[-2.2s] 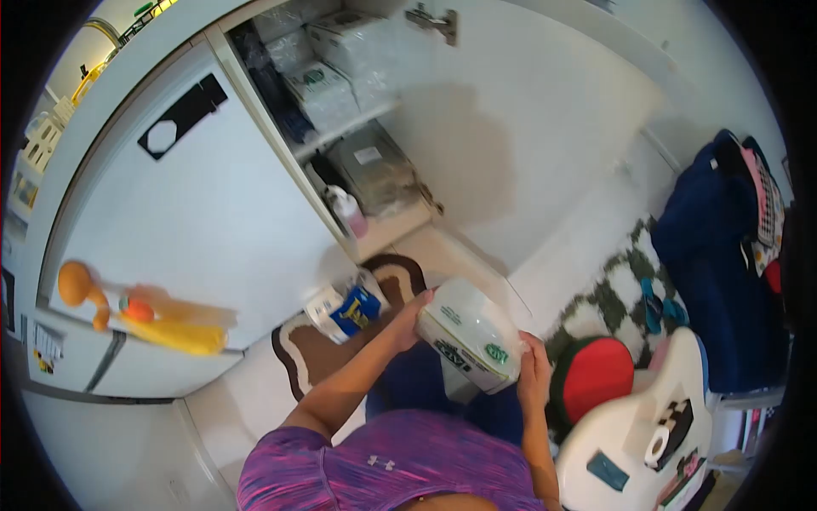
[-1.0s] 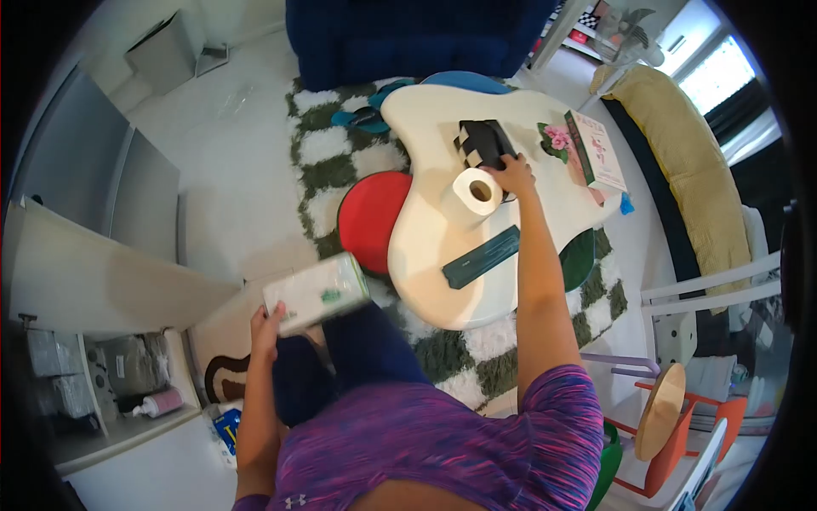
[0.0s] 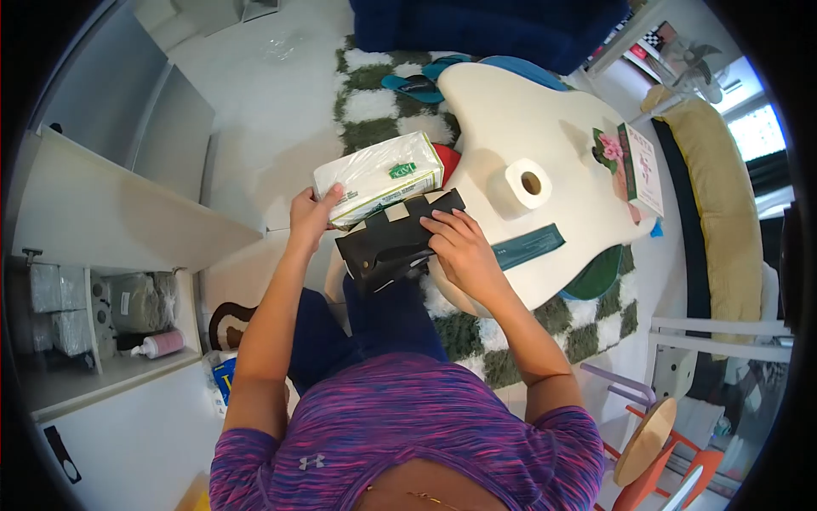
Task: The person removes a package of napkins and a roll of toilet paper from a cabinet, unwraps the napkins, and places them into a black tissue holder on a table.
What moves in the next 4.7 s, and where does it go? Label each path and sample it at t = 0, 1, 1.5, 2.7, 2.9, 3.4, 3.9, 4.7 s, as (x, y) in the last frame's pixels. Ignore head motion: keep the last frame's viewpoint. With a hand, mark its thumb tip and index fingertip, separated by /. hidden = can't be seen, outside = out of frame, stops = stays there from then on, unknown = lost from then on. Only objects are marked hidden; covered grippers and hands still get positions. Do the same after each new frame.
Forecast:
plastic napkin package with green print: (379, 178) (398, 161) (520, 163) stops
black checkered tissue holder: (398, 239) (456, 262) (456, 262) (471, 267) (468, 268) (461, 266) (471, 263) (476, 264)
toilet paper roll: (521, 187) (538, 179) (580, 198) stops
left hand: (340, 183)/(334, 195) (345, 156)/(337, 166) (494, 158)/(468, 132) (514, 247)/(512, 246) (510, 242)/(508, 241) (514, 245)/(511, 244) (464, 243)/(455, 227) (434, 256)/(444, 250)
right hand: (440, 252)/(437, 248) (533, 205)/(544, 181) (507, 282)/(516, 258) (505, 291)/(507, 284) (505, 290)/(507, 282) (496, 294)/(498, 285) (468, 294)/(480, 279) (474, 274)/(472, 273)

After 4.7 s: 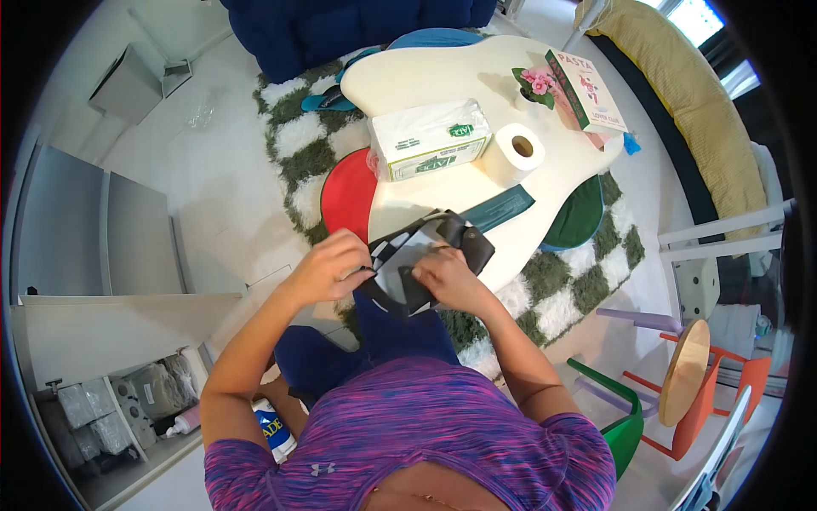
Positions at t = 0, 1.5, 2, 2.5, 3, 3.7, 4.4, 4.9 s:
plastic napkin package with green print: (429, 141) (425, 135) (403, 156) (417, 151) (419, 169) (410, 171) stops
left hand: (361, 276)/(367, 267) (415, 115)/(410, 108) (396, 123)/(388, 127) (403, 131)/(402, 126) (455, 120)/(451, 118) (433, 131)/(431, 129) (432, 126)/(427, 126) (425, 121)/(425, 120)
right hand: (417, 275)/(418, 274) (467, 90)/(466, 79) (437, 97)/(437, 91) (467, 111)/(472, 104) (458, 133)/(459, 135) (448, 139)/(447, 135) (441, 140)/(443, 136) (442, 142)/(437, 139)

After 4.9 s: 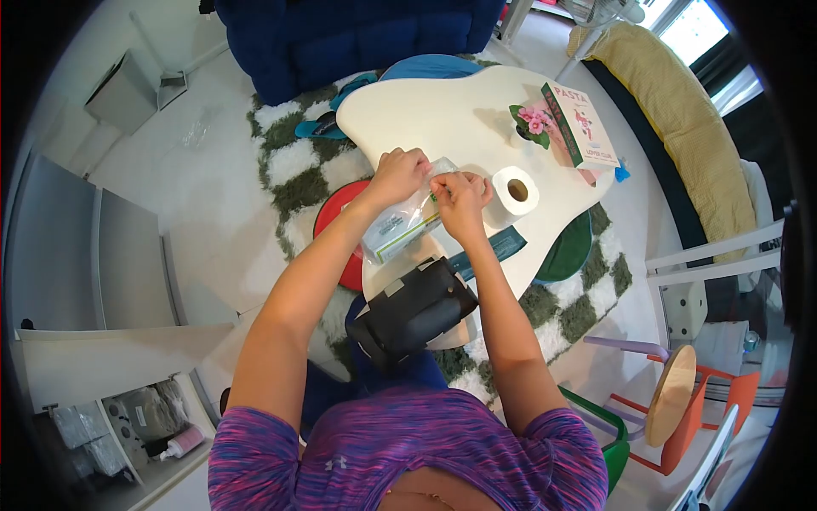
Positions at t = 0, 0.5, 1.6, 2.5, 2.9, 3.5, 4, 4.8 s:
plastic napkin package with green print: (405, 220) (405, 218) (407, 217) (395, 210) (400, 203) (397, 200) (393, 204) (395, 209)
left hand: (422, 166)/(422, 165) (418, 188)/(430, 188) (420, 179)/(435, 180) (408, 168)/(408, 165) (391, 201)/(390, 192) (430, 202)/(432, 176) (432, 233)/(442, 197) (432, 230)/(438, 215)
right hand: (439, 190)/(434, 186) (451, 206)/(442, 198) (432, 206)/(437, 202) (424, 219)/(425, 210) (429, 228)/(432, 224) (464, 192)/(467, 188) (463, 215)/(453, 201) (455, 224)/(463, 208)

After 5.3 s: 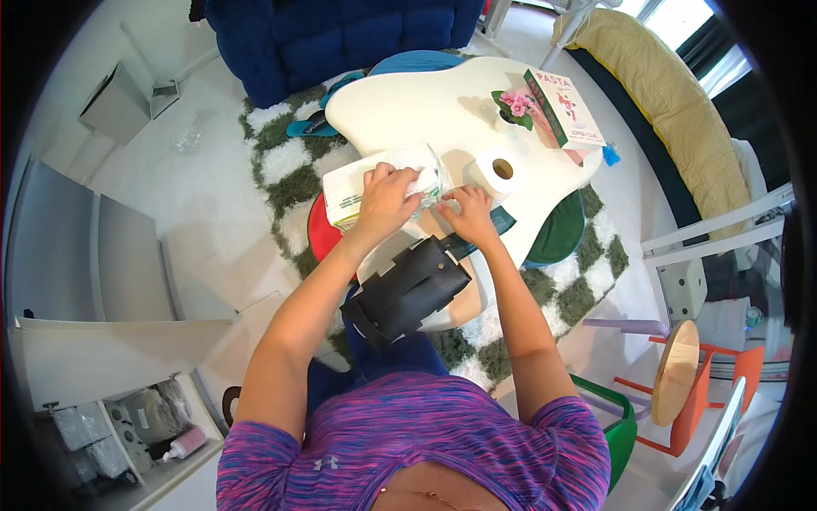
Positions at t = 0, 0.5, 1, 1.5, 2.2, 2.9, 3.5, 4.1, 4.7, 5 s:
plastic napkin package with green print: (383, 187) (379, 190) (388, 189) (386, 183) (388, 194) (385, 205) (399, 198) (399, 204) (387, 203) (387, 203)
stack of white napkins: hidden hidden (404, 173) (412, 173) (417, 180) (425, 193) (524, 169) (698, 158) (560, 224) (480, 297)
left hand: (419, 198)/(416, 177) (415, 183)/(403, 163) (399, 162)/(394, 153) (420, 178)/(414, 161) (408, 169)/(403, 156) (386, 236)/(393, 169) (385, 225)/(392, 162) (418, 162)/(408, 142) (415, 251)/(460, 283) (382, 242)/(444, 245)
right hand: (441, 210)/(446, 196) (439, 194)/(435, 184) (438, 197)/(442, 190) (463, 185)/(461, 161) (443, 174)/(437, 168) (449, 200)/(453, 174) (567, 177)/(576, 150) (731, 240)/(728, 208) (623, 260)/(604, 236) (538, 297)/(526, 276)

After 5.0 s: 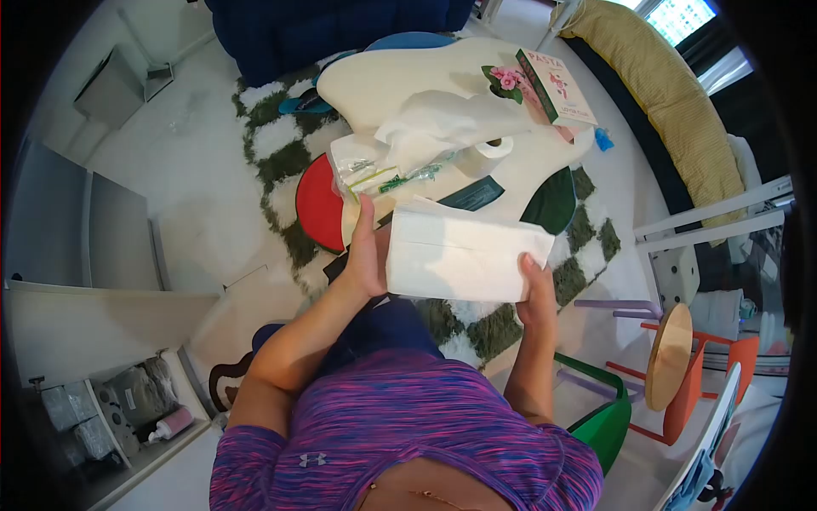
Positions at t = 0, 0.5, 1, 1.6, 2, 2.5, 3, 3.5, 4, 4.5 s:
black checkered tissue holder: (357, 255) (357, 255) (395, 254) (387, 256) (393, 250) (426, 285) (385, 272) (390, 259) stops
stack of white napkins: (466, 255) (451, 322) (469, 317) (431, 299) (507, 315) (383, 284) (398, 223) (438, 233) (408, 269) (391, 256)
left hand: (365, 195)/(429, 202) (426, 307)/(439, 278) (366, 260)/(371, 224) (349, 233)/(360, 216) (388, 276)/(384, 253) (412, 330)/(422, 286) (346, 300)/(354, 285) (355, 273)/(360, 255) (327, 231)/(332, 215) (330, 219)/(338, 204)
right hand: (526, 256)/(514, 238) (500, 319)/(471, 303) (517, 325)/(496, 292) (443, 298)/(410, 270) (569, 260)/(545, 260) (394, 236)/(391, 229) (433, 196)/(433, 185) (471, 221)/(479, 194) (463, 291)/(428, 284) (437, 278)/(413, 278)

